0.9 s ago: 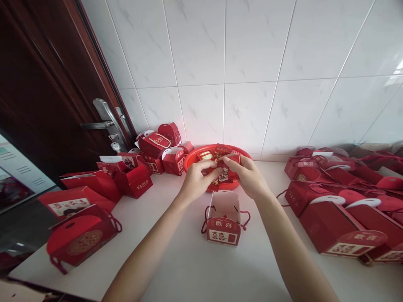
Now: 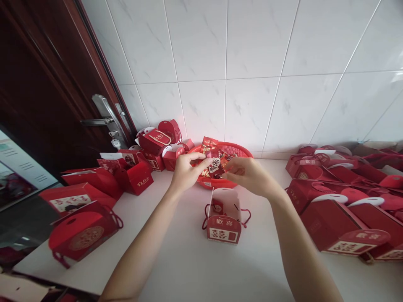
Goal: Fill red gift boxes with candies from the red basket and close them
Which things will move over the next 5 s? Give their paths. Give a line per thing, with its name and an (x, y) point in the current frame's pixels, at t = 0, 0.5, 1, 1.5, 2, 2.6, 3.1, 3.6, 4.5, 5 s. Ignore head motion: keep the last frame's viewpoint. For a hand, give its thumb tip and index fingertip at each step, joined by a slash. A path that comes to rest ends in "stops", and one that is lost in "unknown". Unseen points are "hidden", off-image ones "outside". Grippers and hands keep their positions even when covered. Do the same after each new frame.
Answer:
long red packet with gold characters: (208, 148) (209, 150) (208, 155) (215, 154) (219, 163) (214, 162) (224, 156) (229, 153) (232, 154) (234, 161)
red candy packet with white label: (215, 165) (222, 175) (225, 195) (228, 215) stops
left hand: (214, 158)/(212, 162) (215, 158)/(214, 159) (212, 159)/(213, 157) (220, 161)/(214, 143) (214, 157)/(216, 145) (203, 154)/(202, 144) (217, 161)/(217, 163) (218, 158)/(218, 157) (218, 166)/(223, 157) (223, 175)/(229, 173)
right hand: (223, 177)/(224, 177) (229, 172)/(231, 172) (229, 183)/(226, 188) (223, 172)/(227, 174) (224, 175)/(225, 177) (228, 172)/(228, 172) (244, 147)/(247, 146) (242, 149)/(245, 153) (247, 146)/(251, 151) (241, 150)/(239, 153)

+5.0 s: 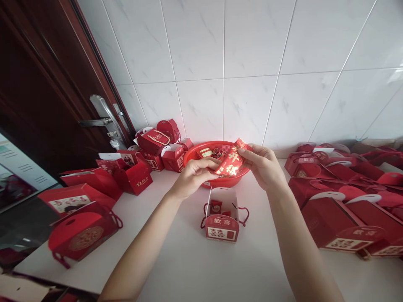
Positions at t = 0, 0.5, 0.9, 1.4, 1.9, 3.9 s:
long red packet with gold characters: (232, 160) (235, 156) (232, 162) (230, 165) (225, 158) (227, 208)
left hand: (221, 174)/(226, 173) (215, 163)/(220, 155) (219, 166)/(224, 164) (233, 178)/(236, 167) (226, 169)/(227, 160) unknown
right hand: (238, 149)/(237, 153) (241, 146)/(240, 149) (237, 148)/(234, 150) (230, 150)/(230, 153) (223, 158)/(222, 165) (230, 200)/(233, 208)

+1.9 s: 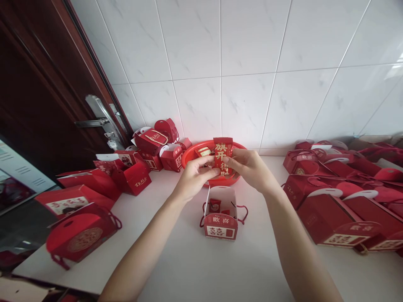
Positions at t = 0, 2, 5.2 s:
long red packet with gold characters: (222, 157) (225, 207) (226, 208)
right hand: (220, 157)/(220, 163) (228, 199)/(231, 207) (235, 197)/(227, 193)

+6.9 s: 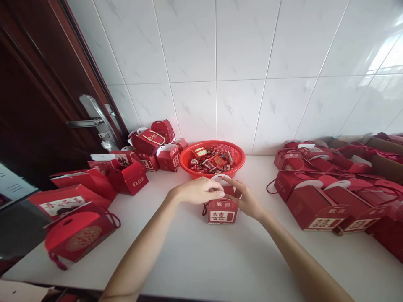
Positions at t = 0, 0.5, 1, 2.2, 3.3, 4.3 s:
left hand: (224, 194)/(218, 201) (228, 194)/(210, 202) (226, 203)/(219, 203) (218, 192)/(219, 190) (214, 191)/(218, 189) (214, 191)/(215, 188)
right hand: (225, 194)/(219, 177) (225, 194)/(219, 177) (227, 190)/(223, 180) (228, 191)/(225, 192) (227, 193)/(227, 191) (223, 198)/(226, 196)

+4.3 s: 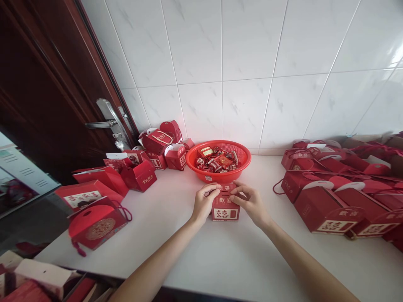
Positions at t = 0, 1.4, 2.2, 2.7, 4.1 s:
right hand: (228, 196)/(231, 195) (234, 188)/(237, 191) (234, 193)/(233, 192) (231, 197)/(229, 195) (228, 199)/(228, 196)

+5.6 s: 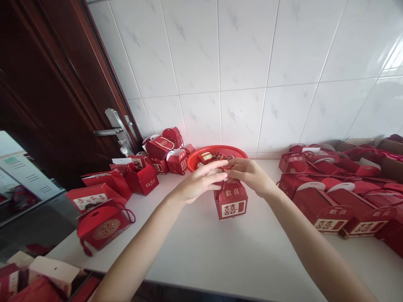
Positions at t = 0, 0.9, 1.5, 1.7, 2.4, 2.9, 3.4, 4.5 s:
left hand: (228, 174)/(230, 162) (232, 195)/(228, 186) (231, 198)/(229, 189) (230, 200)/(229, 191) (232, 199)/(228, 189) (231, 198)/(227, 187) (231, 198)/(228, 188) (232, 199)/(225, 180)
right hand: (223, 171)/(223, 169) (226, 177)/(228, 172) (222, 189)/(223, 183) (220, 193)/(220, 190) (224, 180)/(226, 177) (230, 189)/(226, 187) (231, 180)/(229, 185) (224, 179)/(230, 184)

